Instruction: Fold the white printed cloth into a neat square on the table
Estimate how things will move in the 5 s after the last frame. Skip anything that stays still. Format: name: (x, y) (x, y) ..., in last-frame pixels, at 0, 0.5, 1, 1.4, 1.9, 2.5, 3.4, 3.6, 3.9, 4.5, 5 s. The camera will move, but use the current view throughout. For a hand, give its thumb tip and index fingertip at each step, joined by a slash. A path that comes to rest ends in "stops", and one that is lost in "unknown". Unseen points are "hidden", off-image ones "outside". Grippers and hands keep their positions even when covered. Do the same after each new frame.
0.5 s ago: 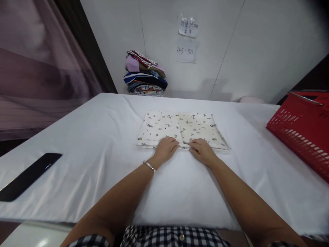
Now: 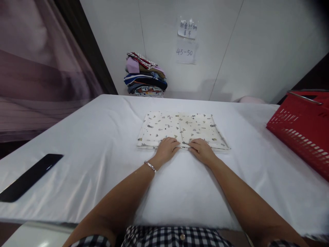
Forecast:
white printed cloth: (181, 130) (181, 130) (181, 130) (181, 130) (181, 131) (180, 134) (176, 134) (179, 135) (180, 134) (182, 132) (178, 135)
left hand: (180, 147)/(180, 145) (179, 144)/(179, 144) (177, 147)/(179, 148) (174, 148)/(181, 144) (174, 145)/(181, 141) (176, 151)/(182, 148) (179, 152)/(182, 153) (179, 153)/(182, 153) (180, 152)/(182, 153) (183, 152)/(184, 149) (179, 153)/(183, 153)
right hand: (189, 148)/(186, 146) (190, 143)/(187, 141) (189, 148)/(186, 147) (194, 149)/(185, 145) (194, 147)/(186, 142) (195, 153)/(186, 150) (173, 123)/(176, 118) (172, 122)/(176, 117) (168, 121)/(173, 116) unknown

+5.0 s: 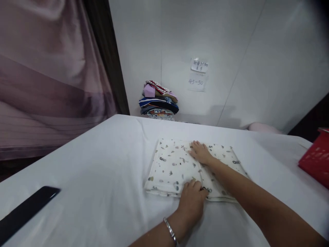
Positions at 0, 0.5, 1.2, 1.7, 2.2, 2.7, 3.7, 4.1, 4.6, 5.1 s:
left hand: (202, 196)/(206, 197) (196, 194)/(206, 195) (194, 195)/(207, 194) (196, 195)/(207, 194) (197, 194)/(208, 192) stops
right hand: (187, 152)/(189, 144) (212, 153)/(214, 146) (222, 153)/(225, 148) (227, 168)/(229, 159) (267, 187)/(261, 188) (265, 192)/(267, 197) (262, 193)/(270, 198) (261, 191)/(268, 195) (255, 193)/(266, 198) unknown

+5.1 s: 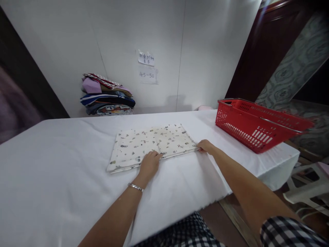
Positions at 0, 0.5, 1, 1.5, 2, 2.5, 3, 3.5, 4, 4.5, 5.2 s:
left hand: (155, 160)/(162, 156) (160, 159)/(160, 157) (178, 152)/(179, 152) (174, 153)/(178, 153) (188, 157)/(187, 148) (188, 156)/(187, 147) (187, 156)/(186, 147) (188, 156)/(187, 148) (187, 157)/(185, 153) (153, 164)/(153, 160) (115, 173)/(113, 176)

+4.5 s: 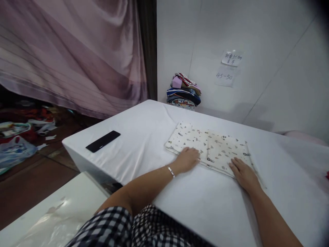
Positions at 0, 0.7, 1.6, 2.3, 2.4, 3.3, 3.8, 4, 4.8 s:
left hand: (199, 161)/(200, 158) (170, 148)/(168, 149) (169, 146)/(168, 144) (168, 145)/(167, 142) stops
right hand: (230, 165)/(230, 160) (233, 166)/(230, 164) (202, 155)/(200, 152) (173, 147)/(169, 144) stops

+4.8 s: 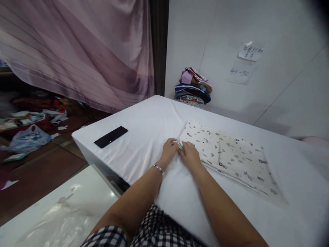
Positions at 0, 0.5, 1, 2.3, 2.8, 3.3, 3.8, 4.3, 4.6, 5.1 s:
left hand: (176, 145)/(177, 141) (181, 150)/(179, 151) (178, 146)/(177, 145) (179, 146)/(177, 142) (177, 146)/(175, 141) (183, 149)/(184, 145) (191, 156)/(193, 154) stops
right hand: (181, 149)/(180, 144) (185, 146)/(185, 140) (183, 148)/(182, 142) (185, 154)/(182, 150) (244, 182)/(240, 175) (236, 179)/(229, 174) (209, 165)/(205, 161) stops

